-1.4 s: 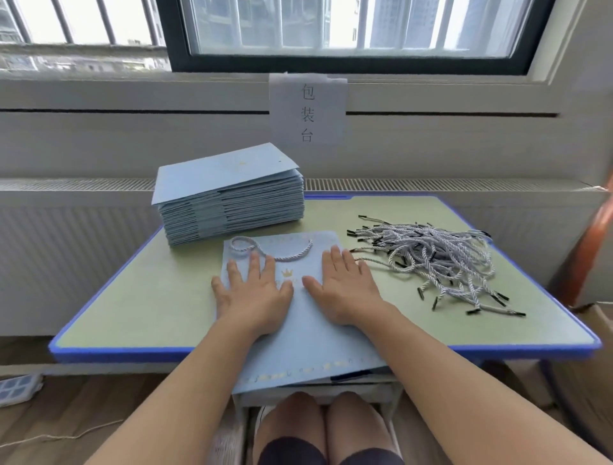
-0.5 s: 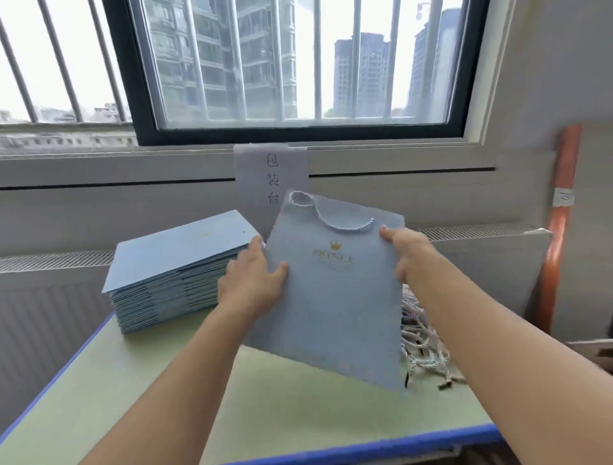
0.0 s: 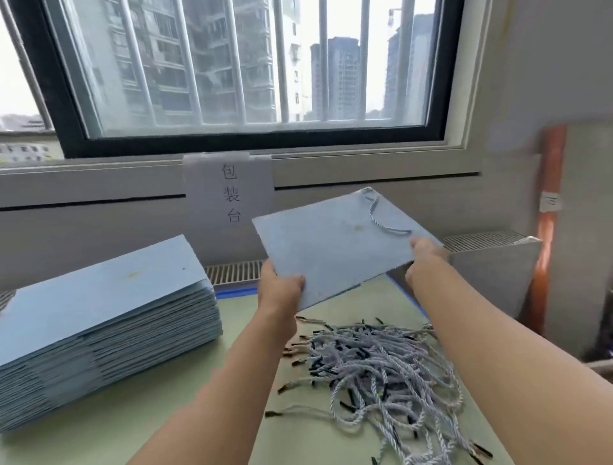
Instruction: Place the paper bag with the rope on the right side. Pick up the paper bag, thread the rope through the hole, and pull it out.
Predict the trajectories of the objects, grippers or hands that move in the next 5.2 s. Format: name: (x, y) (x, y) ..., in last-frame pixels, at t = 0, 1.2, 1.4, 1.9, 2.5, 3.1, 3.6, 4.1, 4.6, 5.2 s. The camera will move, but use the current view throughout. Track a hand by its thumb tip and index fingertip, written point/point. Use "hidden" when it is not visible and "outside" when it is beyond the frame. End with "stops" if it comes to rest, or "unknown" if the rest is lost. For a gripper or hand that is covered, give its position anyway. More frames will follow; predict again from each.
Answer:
light blue paper bag with rope handles: (340, 244) (323, 269) (326, 288) (313, 296) stops
light blue paper bag: (105, 292) (105, 292) (105, 292) (105, 292) (132, 319) outside outside outside outside outside
silver twisted rope with black tips: (311, 411) (311, 411) (311, 411) (311, 411) (311, 411) (293, 426) (277, 438) (271, 453) (270, 441) outside
left hand: (301, 281)/(291, 260) (259, 278)/(254, 263) (264, 303)/(267, 292) (215, 272)/(200, 248) (142, 375)/(148, 329) (248, 366)/(224, 362) (237, 391)/(234, 382) (205, 407)/(226, 375) (198, 414)/(220, 376) (193, 411)/(217, 366)
right hand: (406, 238)/(410, 242) (385, 277)/(385, 277) (387, 289)/(391, 287) (321, 257)/(314, 255) (213, 256)/(202, 278) (224, 446)/(219, 428) (271, 396)/(267, 392) (236, 411)/(222, 410) (236, 399)/(237, 409) (200, 438)/(199, 437)

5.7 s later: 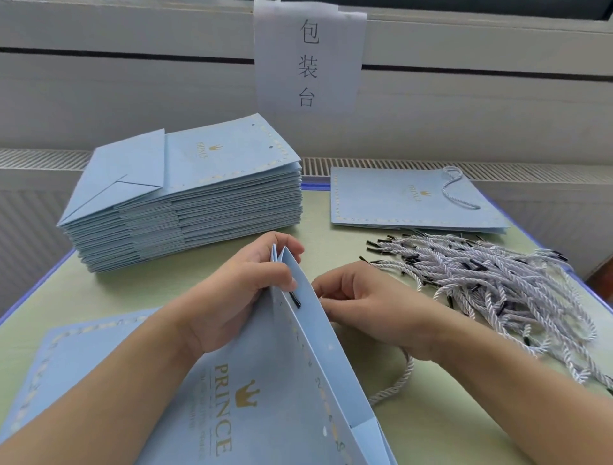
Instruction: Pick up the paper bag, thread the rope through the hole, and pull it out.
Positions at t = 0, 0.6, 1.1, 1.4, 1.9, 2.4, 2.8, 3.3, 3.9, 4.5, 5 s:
light blue paper bag: (211, 393) (215, 395) (213, 393) (216, 391) (216, 395) (211, 378) (205, 378) (213, 369) (129, 448) (237, 401) (234, 373)
silver twisted rope with black tips: (408, 366) (422, 362) (421, 371) (418, 369) (370, 328) (406, 345) (390, 326) (373, 334) (282, 344) (260, 380) (270, 386)
left hand: (293, 292)/(310, 256) (295, 304)/(313, 268) (297, 301)/(313, 272) (293, 300)/(308, 266) (290, 296)/(303, 266) (296, 292)/(304, 268) (295, 284)/(297, 263) (309, 212)/(309, 218) (302, 431)/outside (369, 268)/(340, 242) (365, 302)/(348, 267)
right hand: (290, 302)/(283, 312) (309, 313)/(297, 318) (303, 310)/(293, 321) (360, 334)/(344, 335) (343, 405)/(328, 415) (368, 339)/(422, 365) (343, 277)/(385, 305) (290, 283)/(289, 271) (442, 347)/(350, 336) (450, 263)/(427, 266) (389, 244)/(379, 248)

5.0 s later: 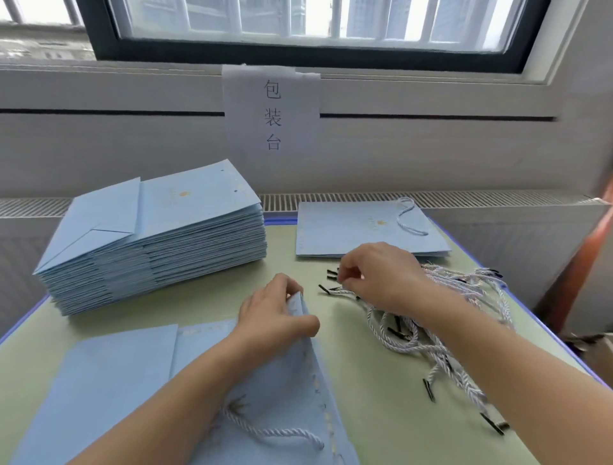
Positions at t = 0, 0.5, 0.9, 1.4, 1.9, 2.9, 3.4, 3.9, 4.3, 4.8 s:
light blue paper bag: (196, 403) (199, 395) (192, 397) (195, 398) (192, 398) (192, 402) (188, 405) (181, 401) stops
silver twisted rope with black tips: (230, 412) (200, 389) (197, 389) (196, 392) (197, 390) (194, 398) (188, 396) (174, 388) stops
silver twisted rope with black tips: (374, 316) (368, 331) (358, 333) (345, 336) (331, 339) (300, 310) (360, 260) (378, 237) (304, 320) (347, 326)
left hand: (314, 326)/(305, 295) (269, 325)/(296, 288) (258, 321)/(289, 273) (261, 321)/(290, 275) (263, 319)/(292, 275) (268, 314)/(288, 280) (261, 316)/(285, 281) (248, 314)/(272, 280) (245, 312)/(271, 277) (243, 313)/(271, 276)
right hand: (340, 272)/(333, 276) (309, 273)/(312, 278) (296, 321)/(288, 324) (280, 321)/(275, 319) (285, 318)/(285, 300) (267, 321)/(273, 319) (390, 238)/(374, 236) (478, 164)/(456, 157) (326, 321)/(314, 335) (312, 419)/(307, 427)

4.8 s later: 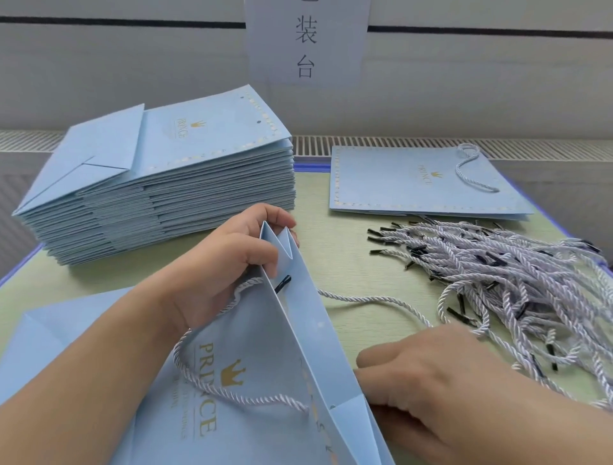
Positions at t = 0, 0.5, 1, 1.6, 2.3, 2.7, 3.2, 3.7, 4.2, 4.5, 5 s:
light blue paper bag: (190, 379) (188, 378) (191, 376) (191, 379) (191, 376) (190, 376) (188, 378) (192, 384) (299, 383) (313, 378) (302, 387)
silver twisted rope with black tips: (179, 364) (179, 364) (184, 360) (182, 363) (183, 366) (185, 372) (180, 375) (187, 378) (280, 360) (276, 362) (304, 341)
silver twisted rope with black tips: (407, 309) (390, 316) (394, 318) (401, 417) (409, 324) (413, 326) (406, 363) (412, 330) hidden hidden hidden
left hand: (268, 281)/(305, 234) (267, 279)/(304, 233) (271, 274)/(304, 228) (278, 276)/(308, 232) (282, 281)/(309, 236) (286, 281)/(313, 238) (278, 277)/(308, 234) (324, 239)/(311, 217) (246, 127)/(219, 128) (228, 208)/(205, 187) (287, 272)/(266, 229)
right hand: (357, 426)/(348, 431) (317, 403)/(315, 423) (322, 407)/(315, 413) (354, 411)/(311, 340) (317, 389)/(323, 397) (338, 392)/(339, 381) (395, 321)/(387, 334) (405, 273)/(373, 297) (498, 133)/(384, 176) (363, 237)/(369, 191) (298, 265)/(311, 224)

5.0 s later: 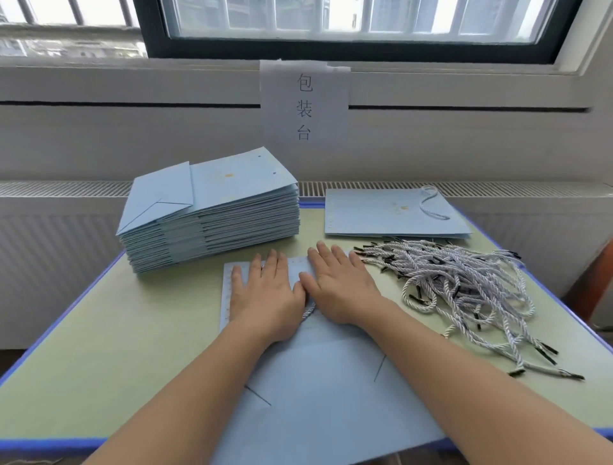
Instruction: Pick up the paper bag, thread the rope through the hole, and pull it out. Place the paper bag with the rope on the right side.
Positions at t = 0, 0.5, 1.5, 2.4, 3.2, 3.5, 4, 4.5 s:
light blue paper bag: (311, 355) (311, 355) (325, 341) (398, 148) (389, 208) stops
light blue paper bag: (204, 187) (204, 187) (204, 187) (204, 187) (204, 187) (204, 187) (225, 206) (259, 342)
silver twisted rope with black tips: (307, 313) (307, 313) (293, 308) (403, 139) (392, 201) stops
left hand: (296, 277)/(279, 248) (309, 307)/(290, 272) (296, 322)/(273, 274) (356, 167)/(351, 156) (345, 201)/(344, 174) (296, 201)/(272, 156) (255, 239)/(268, 218) (344, 244)/(318, 214)
right hand: (303, 271)/(312, 245) (319, 303)/(330, 268) (352, 253)/(368, 257) (501, 150)/(497, 159) (455, 198)/(459, 190) (388, 190)/(386, 180) (313, 174)/(305, 194) (340, 303)/(327, 283)

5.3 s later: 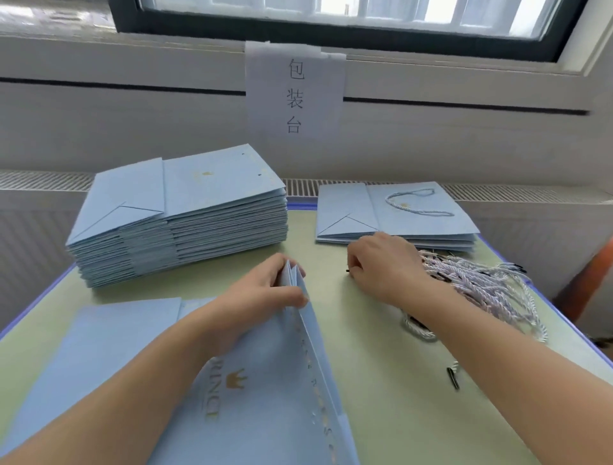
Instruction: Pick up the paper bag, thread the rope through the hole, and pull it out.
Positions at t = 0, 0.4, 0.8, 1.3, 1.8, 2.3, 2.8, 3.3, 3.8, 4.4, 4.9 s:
silver twisted rope with black tips: (412, 324) (371, 312) (325, 298) (321, 310) (292, 305) (291, 292) (359, 275) (404, 233) (316, 296) (326, 325) (325, 324)
left hand: (306, 303)/(311, 281) (280, 312)/(304, 281) (281, 313)/(304, 280) (281, 304)/(304, 279) (280, 304)/(302, 268) (271, 303)/(298, 264) (274, 307)/(298, 273) (277, 305)/(298, 271) (258, 296)/(284, 259) stops
right hand: (356, 255)/(349, 259) (300, 301)/(301, 309) (290, 308)/(289, 317) (285, 321)/(296, 301) (288, 303)/(290, 303) (299, 305)/(285, 281) (369, 272)/(369, 256) (490, 171)/(488, 166) (315, 344)/(313, 350) (305, 390)/(277, 379) (304, 403)/(286, 380)

